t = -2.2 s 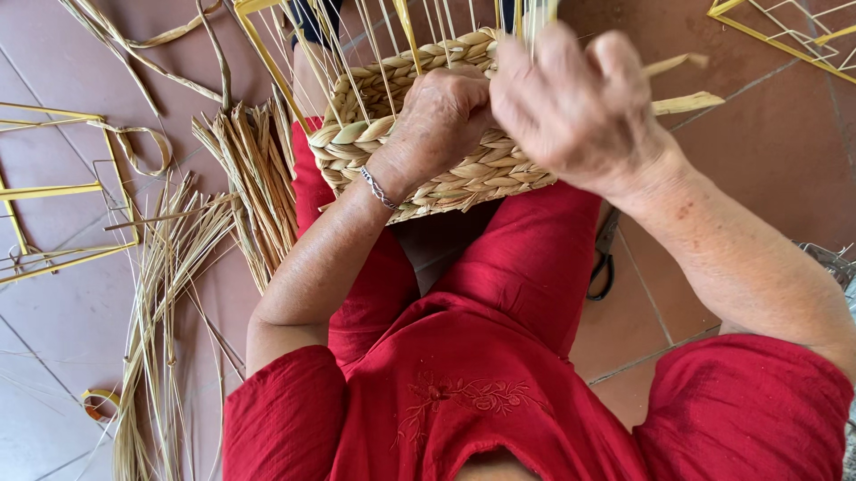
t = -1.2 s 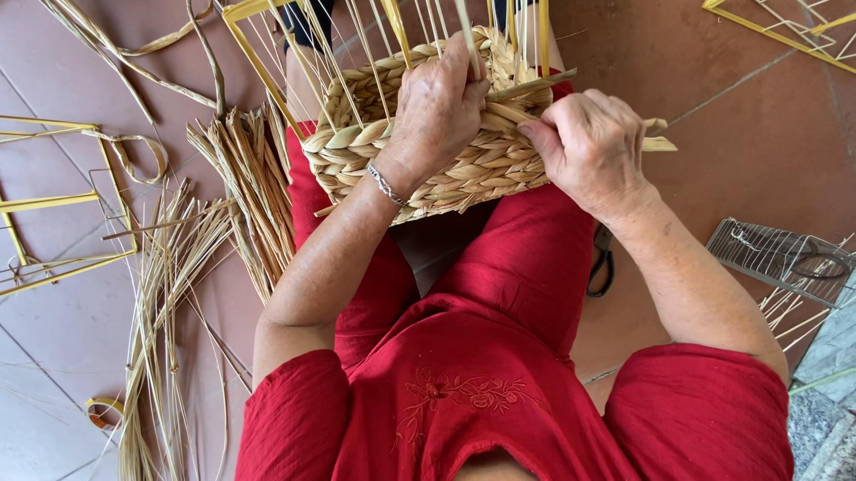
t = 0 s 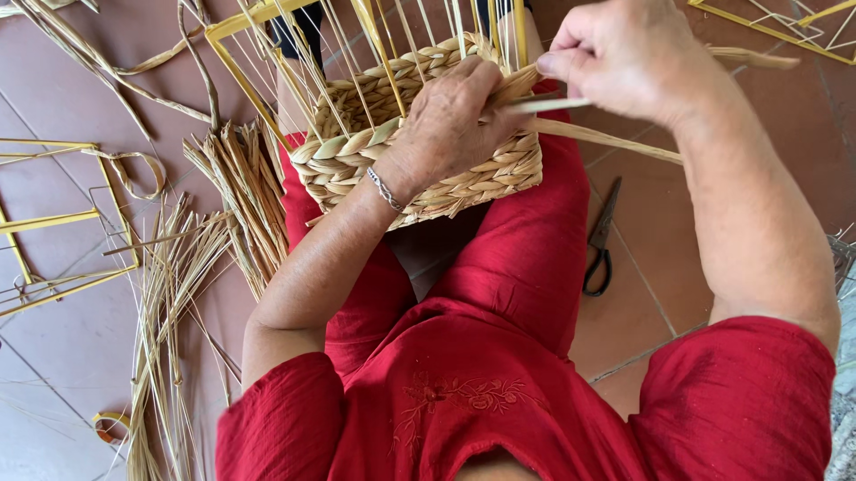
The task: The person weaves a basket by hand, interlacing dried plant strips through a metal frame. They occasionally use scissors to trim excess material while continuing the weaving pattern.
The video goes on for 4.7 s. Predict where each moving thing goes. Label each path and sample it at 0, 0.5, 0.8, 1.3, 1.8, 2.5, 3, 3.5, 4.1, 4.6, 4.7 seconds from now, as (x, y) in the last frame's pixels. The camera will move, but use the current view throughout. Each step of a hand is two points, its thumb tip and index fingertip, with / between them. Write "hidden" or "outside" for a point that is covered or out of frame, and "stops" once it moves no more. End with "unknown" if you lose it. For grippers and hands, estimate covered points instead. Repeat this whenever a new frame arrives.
woven basket on yellow metal frame: (415, 134) (418, 129) (421, 133) (415, 134) (405, 142) (403, 132) (398, 136) (406, 132) (408, 107) (424, 135) (423, 137)
left hand: (516, 120)/(489, 99) (483, 105)/(482, 100) (492, 79)/(483, 57) (499, 110)/(509, 79) (485, 81)/(463, 53) (486, 82)/(490, 42) (507, 81)/(491, 94) (528, 77)/(495, 98) (339, 54)/(338, 90) (329, 148)/(330, 152) (339, 157)/(329, 148)
right hand: (541, 60)/(553, 61) (517, 80)/(549, 71) (545, 93)/(558, 86) (550, 92)/(543, 91) (518, 88)/(517, 73) (558, 70)/(539, 52) (545, 130)/(535, 130) (526, 64)/(527, 59) (529, 49)/(520, 35) (505, 148)/(518, 117) (515, 146)/(532, 116)

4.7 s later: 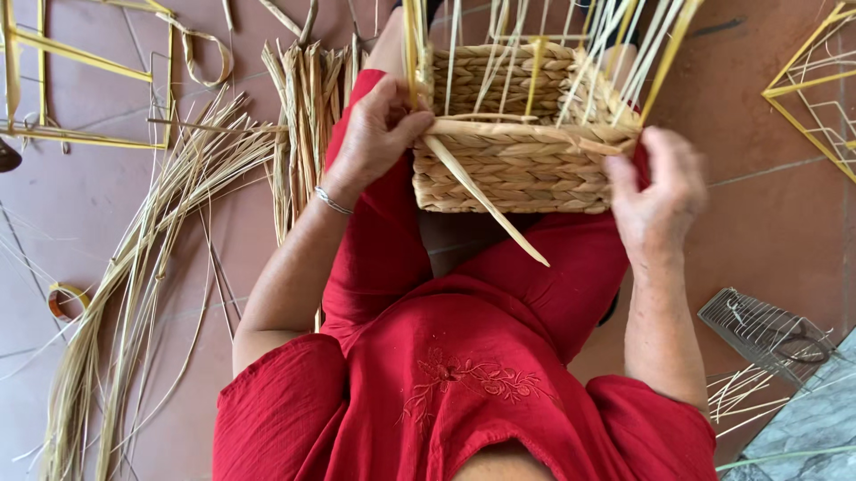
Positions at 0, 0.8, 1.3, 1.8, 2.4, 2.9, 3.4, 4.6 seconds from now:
left hand: (427, 115)/(420, 102) (449, 118)/(460, 103) (456, 128)/(467, 90) (456, 102)/(448, 87) (478, 103)/(485, 104) (490, 126)/(482, 114) (473, 122)/(466, 115) (518, 151)/(502, 127)
right hand: (604, 168)/(633, 147) (492, 84)/(501, 100) (500, 114)/(507, 108) (488, 134)/(512, 136) (514, 148)/(524, 147) (533, 111)/(547, 109) (507, 117)/(532, 107) (524, 117)/(540, 127)

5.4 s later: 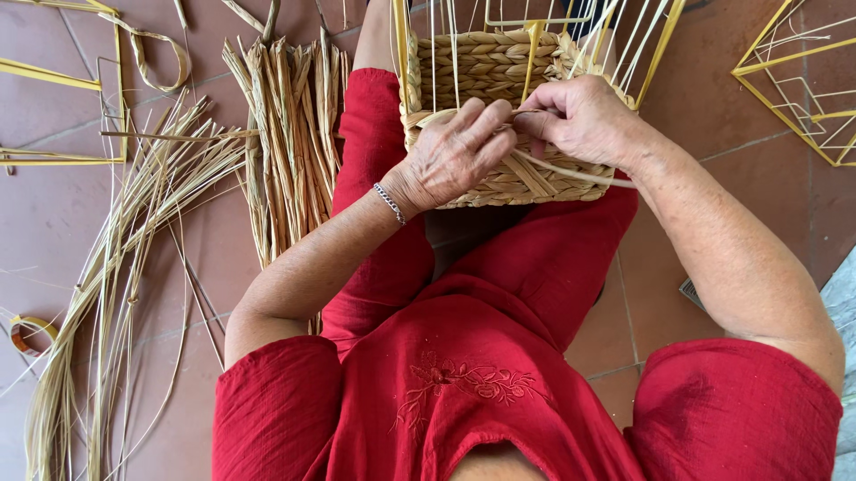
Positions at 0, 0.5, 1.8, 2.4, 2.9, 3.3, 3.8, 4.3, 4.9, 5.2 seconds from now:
woven basket on yellow metal frame: (516, 116) (518, 116) (473, 114) (504, 114) (516, 111) (516, 111) (514, 110) (511, 117) (514, 117) (501, 113)
dried plant strip: hidden hidden (353, 111) (703, 172) (613, 143) (625, 127) (658, 128) (646, 145) (652, 153) (654, 145)
left hand: (495, 157)/(506, 135) (494, 96)/(490, 87) (324, 172)/(317, 166) (464, 105)/(463, 72) (472, 126)/(468, 121) (478, 102)/(476, 89) (491, 120)/(508, 82) (493, 95)/(502, 80) (512, 101)/(511, 93) (343, 91)/(343, 81)
right hand: (516, 120)/(520, 128) (516, 112)/(539, 128) (444, 153)/(440, 132) (725, 116)/(726, 117) (503, 113)/(519, 113) (502, 107)/(519, 105) (535, 106)/(555, 94) (530, 86)/(532, 50) (548, 117)/(569, 131) (562, 114)/(573, 128)

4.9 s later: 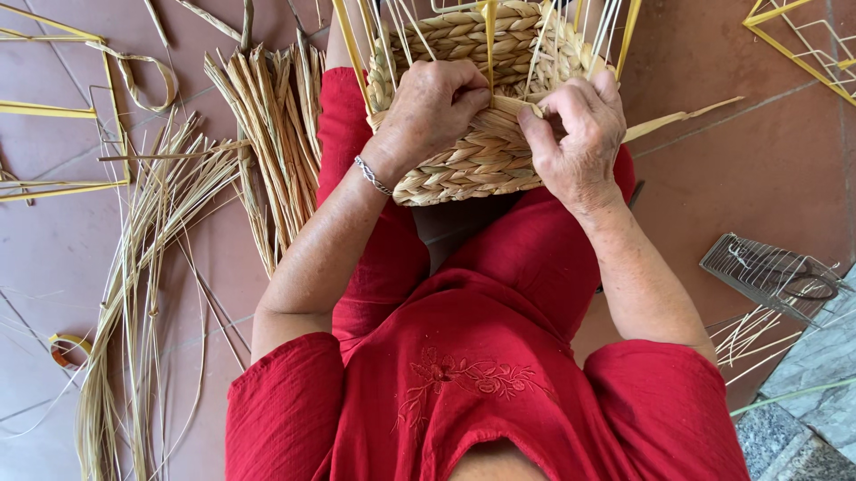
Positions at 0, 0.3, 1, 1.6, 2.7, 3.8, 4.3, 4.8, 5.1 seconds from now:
woven basket on yellow metal frame: (490, 107) (478, 103) (469, 105) (456, 105) (471, 102) (470, 104) (469, 104) (468, 103) (462, 101)
dried plant strip: hidden hidden (249, 143) (446, 173) (641, 130) (672, 143) (605, 162) (593, 155) (614, 164)
left hand: (485, 90)/(484, 82) (311, 101)/(310, 91) (261, 153)/(265, 152) (394, 177)/(392, 165) (458, 141)/(472, 120) (511, 124)/(503, 93) (500, 109)/(502, 85) (492, 76)/(489, 29) (487, 82)/(498, 71)
right hand: (525, 103)/(548, 116) (541, 97)/(555, 111) (549, 104)/(561, 108) (582, 88)/(552, 80) (495, 102)/(508, 101) (522, 84)/(529, 68) (534, 94)/(546, 80) (551, 110)/(573, 116) (618, 117)/(652, 106)

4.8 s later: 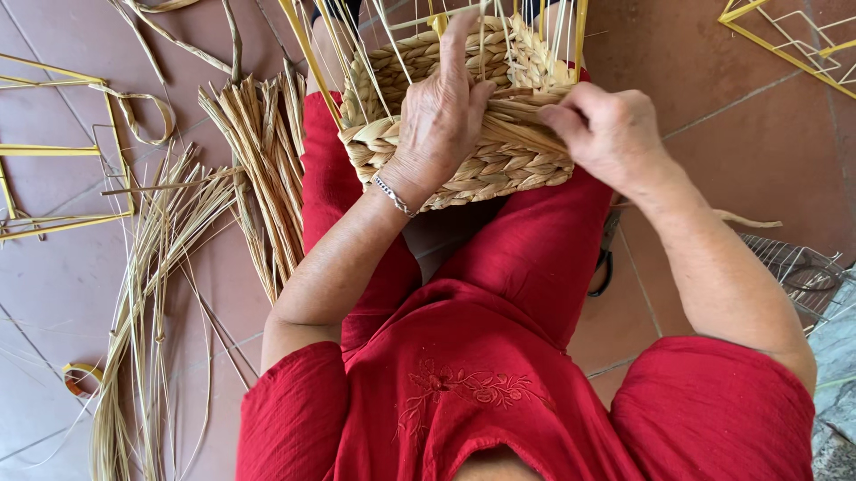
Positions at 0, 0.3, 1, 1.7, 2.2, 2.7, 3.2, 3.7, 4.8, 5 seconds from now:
dried plant strip: (588, 154) (613, 161) (728, 78) hidden hidden hidden hidden hidden hidden hidden
left hand: (478, 85)/(469, 41) (477, 91)/(487, 80) (504, 116)/(517, 95) (514, 105)/(512, 75) (506, 75)/(495, 61) (488, 81)/(502, 61) (529, 125)/(538, 87) (528, 101)/(526, 91) (276, 199)/(260, 197) (277, 207)/(270, 209)
right hand: (543, 113)/(566, 116) (611, 114)/(645, 99) (563, 73)/(576, 64) (566, 83)/(581, 67) (541, 99)/(576, 94) (557, 145)/(582, 132) (585, 67)/(595, 60) (554, 85)/(580, 73) (635, 60)/(640, 52) (636, 60)/(639, 57)

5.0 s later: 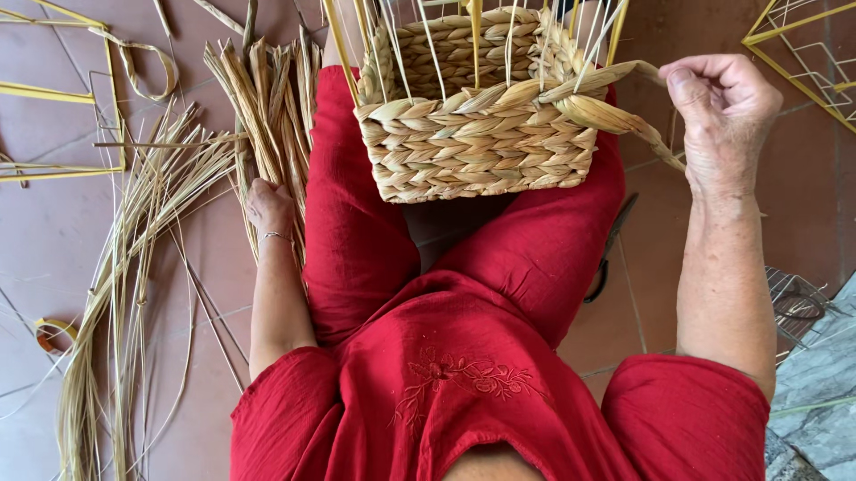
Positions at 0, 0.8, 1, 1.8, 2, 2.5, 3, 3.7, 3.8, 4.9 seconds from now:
woven basket on yellow metal frame: (479, 110) (463, 109) (463, 109) (477, 104) (479, 104) (471, 101) (468, 104) (469, 112) (462, 114) (461, 103)
dried plant strip: (267, 174) (300, 126) (432, 192) (680, 101) (720, 102) (711, 101) (661, 79) (588, 14) (586, 11) (630, 76)
left hand: (280, 183)/(273, 184) (305, 203)/(304, 198) (364, 245)/(364, 237) (542, 101)/(543, 92) (538, 117)/(542, 108) (543, 89)/(541, 83) (545, 76)/(567, 43) (555, 76)/(550, 39) (554, 71)/(550, 47) (424, 121)/(438, 104)
right hand: (675, 77)/(678, 75) (530, 158)/(530, 141) (477, 180)/(462, 134) (631, 91)/(649, 76) (588, 105)/(606, 97) (566, 81)/(600, 76) (581, 147)/(614, 114) (595, 53)/(602, 48) (576, 74)/(582, 64) (686, 56)/(681, 27)

